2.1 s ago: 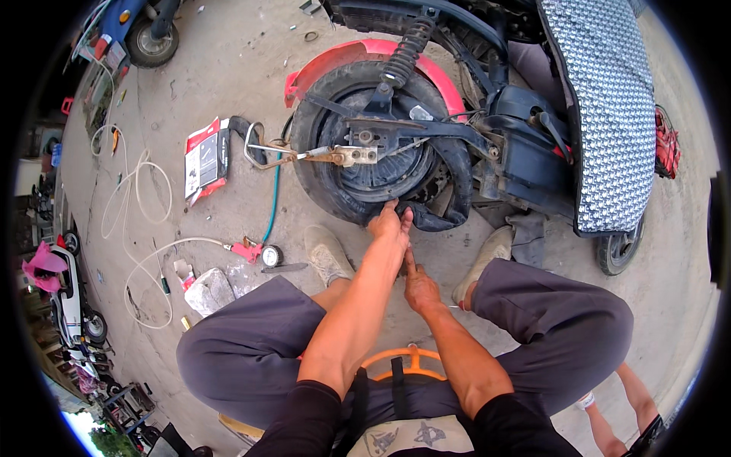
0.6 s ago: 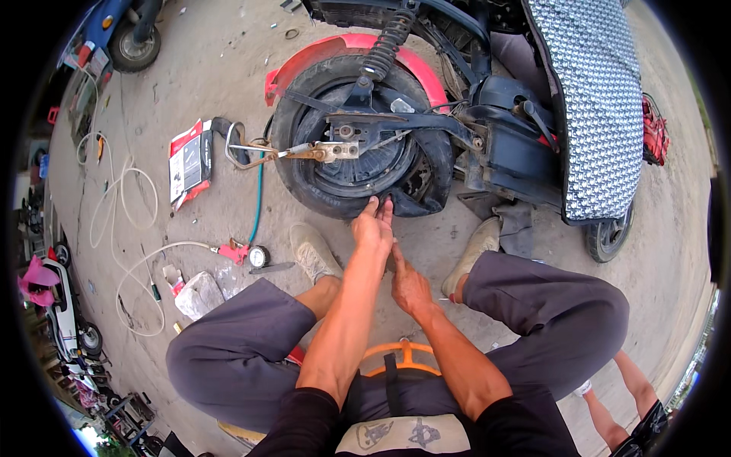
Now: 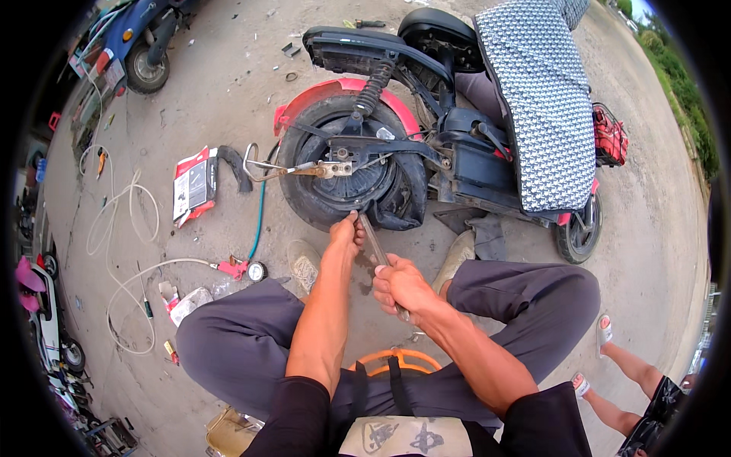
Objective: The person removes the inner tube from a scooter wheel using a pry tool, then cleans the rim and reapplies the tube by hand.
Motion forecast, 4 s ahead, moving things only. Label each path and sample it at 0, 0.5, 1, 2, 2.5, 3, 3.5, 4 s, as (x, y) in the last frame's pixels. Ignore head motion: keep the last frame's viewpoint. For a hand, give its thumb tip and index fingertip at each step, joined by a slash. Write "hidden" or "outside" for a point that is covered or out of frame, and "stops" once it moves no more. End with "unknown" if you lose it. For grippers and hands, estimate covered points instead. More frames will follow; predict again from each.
metal tire lever: (380, 258) (405, 294) (376, 286) stops
scooter rear wheel with black tire: (346, 166) (346, 166) (346, 166) (344, 153) (340, 149) (349, 163) (353, 164) (355, 166)
left hand: (356, 210)/(361, 220) (359, 221)/(364, 223) (276, 139)/(267, 148) (350, 133)/(342, 122) (299, 119)/(295, 112) (371, 227)/(371, 205) (377, 227)/(379, 215) (377, 207)/(377, 198)
right hand: (379, 269)/(374, 264) (398, 298)/(406, 284) (403, 246)/(405, 241) (409, 224)/(407, 222) (413, 200)/(413, 207) (425, 209)/(430, 206) (400, 205)/(415, 200) (406, 206)/(427, 204)

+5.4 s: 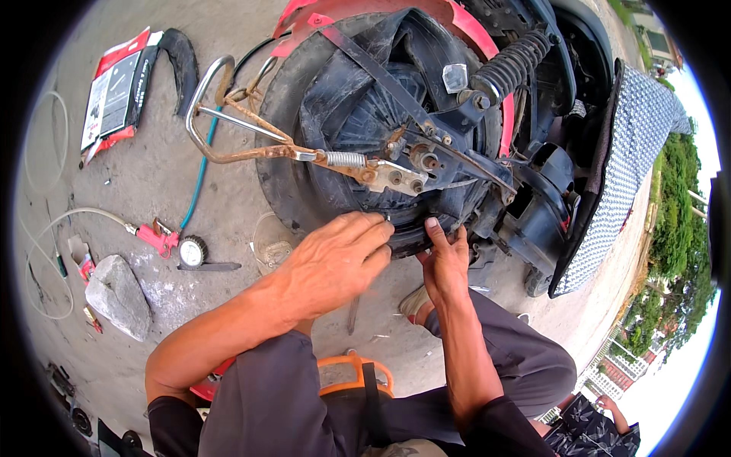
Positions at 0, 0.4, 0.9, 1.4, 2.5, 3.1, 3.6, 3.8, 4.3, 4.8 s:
black rubber inner tube: (445, 209) (334, 115) (349, 111) (353, 98) (345, 98) (337, 102) (338, 98) (340, 104) (327, 108) (340, 111)
left hand: (369, 263)/(384, 247) (338, 237)/(348, 218) (360, 265)/(346, 243) (390, 266)/(407, 227) (428, 264)/(437, 209) (439, 256)/(438, 203) (435, 252)/(427, 212) (424, 274)/(427, 244) (338, 246)/(329, 198) (316, 225)/(319, 192)
right hand: (432, 219)/(439, 214) (398, 222)/(418, 209) (400, 226)/(409, 221) (453, 199)/(463, 194) (457, 188)/(471, 178) (447, 194)/(481, 178) (462, 212)/(476, 195) (440, 235)/(422, 221) (443, 223)/(422, 199) (422, 233)/(395, 209)

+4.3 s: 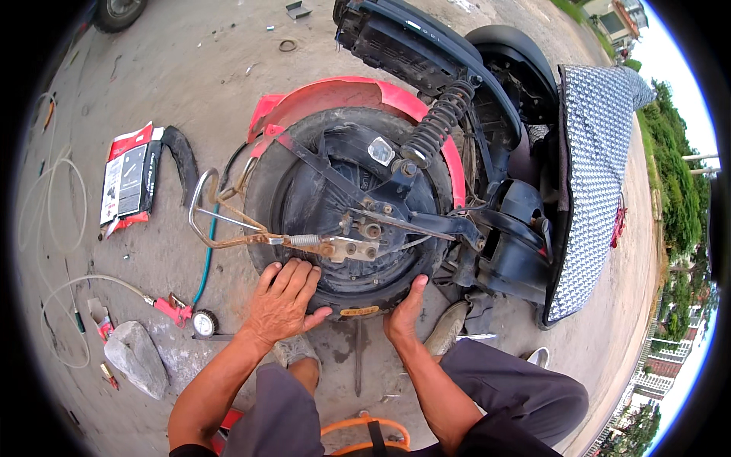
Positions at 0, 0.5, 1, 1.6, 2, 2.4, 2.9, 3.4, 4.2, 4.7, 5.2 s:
black rubber inner tube: (308, 194) (320, 196) (315, 201) (314, 205) (314, 216) (301, 206) (301, 202) (321, 197) (320, 203) (317, 208) (325, 210)
left hand: (330, 311)/(317, 271) (309, 295)/(307, 267) (342, 303)/(333, 282) (302, 286)/(303, 274) (352, 307)/(345, 300) (326, 301)/(332, 286) (353, 302)/(364, 285) (369, 314)/(361, 305) (363, 319)/(371, 299) (317, 282)/(324, 273) (364, 306)/(374, 285)
right hand: (427, 279)/(409, 262) (409, 292)/(386, 275) (435, 269)/(413, 257) (391, 298)/(373, 280) (433, 265)/(413, 256) (392, 287)/(415, 287) (388, 282)/(414, 277) (388, 282)/(404, 284) (378, 314)/(377, 282) (345, 320)/(351, 282) (421, 302)/(426, 267)

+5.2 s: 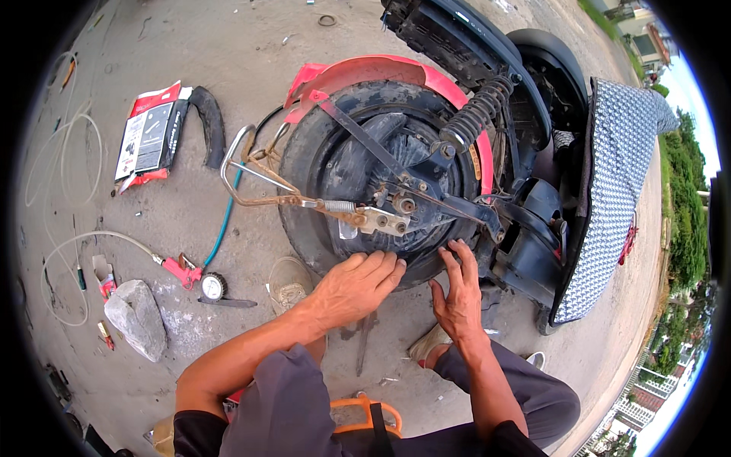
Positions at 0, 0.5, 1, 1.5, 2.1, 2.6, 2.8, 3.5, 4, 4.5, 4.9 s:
black rubber inner tube: (352, 183) (351, 182) (347, 180) (353, 179) (346, 185) (345, 179) (343, 192) (388, 261) (396, 261) (408, 257) (407, 256)
left hand: (380, 283)/(393, 263) (375, 292)/(378, 272) (373, 280)/(387, 259) (383, 292)/(384, 272) (374, 301)/(382, 280) (339, 288)/(360, 254) (390, 297)/(400, 263) (363, 265)/(355, 259) (373, 280)/(376, 262) (382, 274)/(397, 256) (384, 274)/(397, 259)
right hand: (435, 286)/(444, 252) (395, 278)/(419, 263) (404, 263)/(429, 255) (408, 265)/(427, 256) (405, 293)/(441, 259) (377, 293)/(383, 257) (426, 288)/(419, 258) (403, 274)/(426, 264) (406, 271)/(443, 264) (402, 262)/(437, 258) (410, 261)/(438, 260)

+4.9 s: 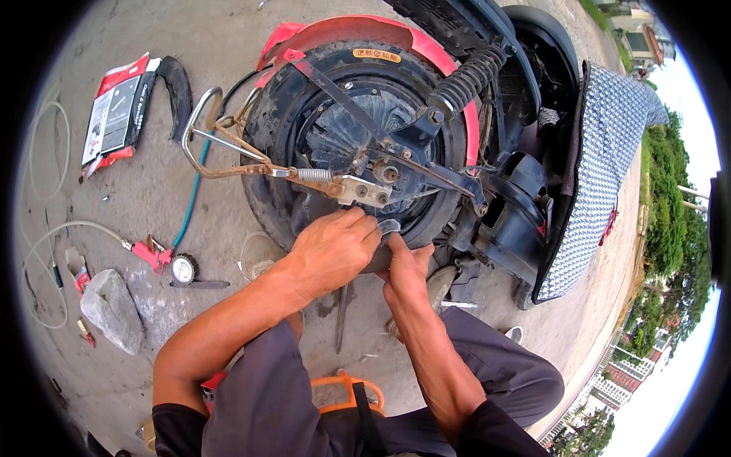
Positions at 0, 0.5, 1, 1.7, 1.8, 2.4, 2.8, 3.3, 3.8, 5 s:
black rubber inner tube: (386, 228) (329, 208) (320, 210) hidden hidden hidden hidden hidden hidden hidden
left hand: (363, 248)/(377, 232) (376, 271)/(359, 253) (364, 271)/(385, 238) (353, 258)/(365, 236) (334, 249)/(345, 226) (342, 246)/(350, 233) (354, 264)/(339, 249) (354, 273)/(356, 243) (309, 260)/(292, 242) (305, 222)/(298, 204)
right hand: (389, 234)/(418, 233) (393, 235)/(412, 236) (388, 253)/(428, 238) (398, 266)/(406, 234) (395, 265)/(427, 239) (375, 231)/(400, 236) (379, 236)/(383, 245) (375, 235)/(389, 242) (432, 234)/(411, 218) (433, 233)/(404, 226)

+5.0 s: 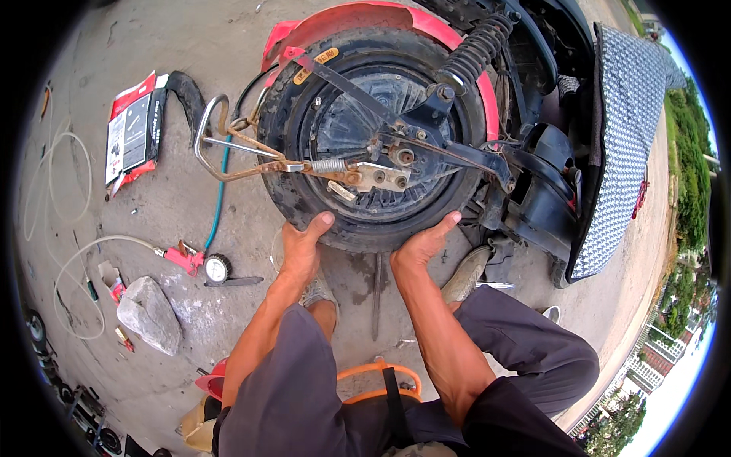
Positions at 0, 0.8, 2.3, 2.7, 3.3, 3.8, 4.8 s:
left hand: (330, 213)/(323, 196) (323, 212)/(319, 186) (305, 199)/(291, 181) (335, 221)/(304, 194) (329, 227)/(313, 194) (336, 229)/(321, 200) (330, 225)/(318, 198)
right hand: (461, 214)/(433, 208) (459, 206)/(427, 203) (459, 207)/(421, 211) (455, 209)/(414, 212) (428, 233)/(400, 230) (468, 208)/(431, 214) (445, 232)/(414, 227)

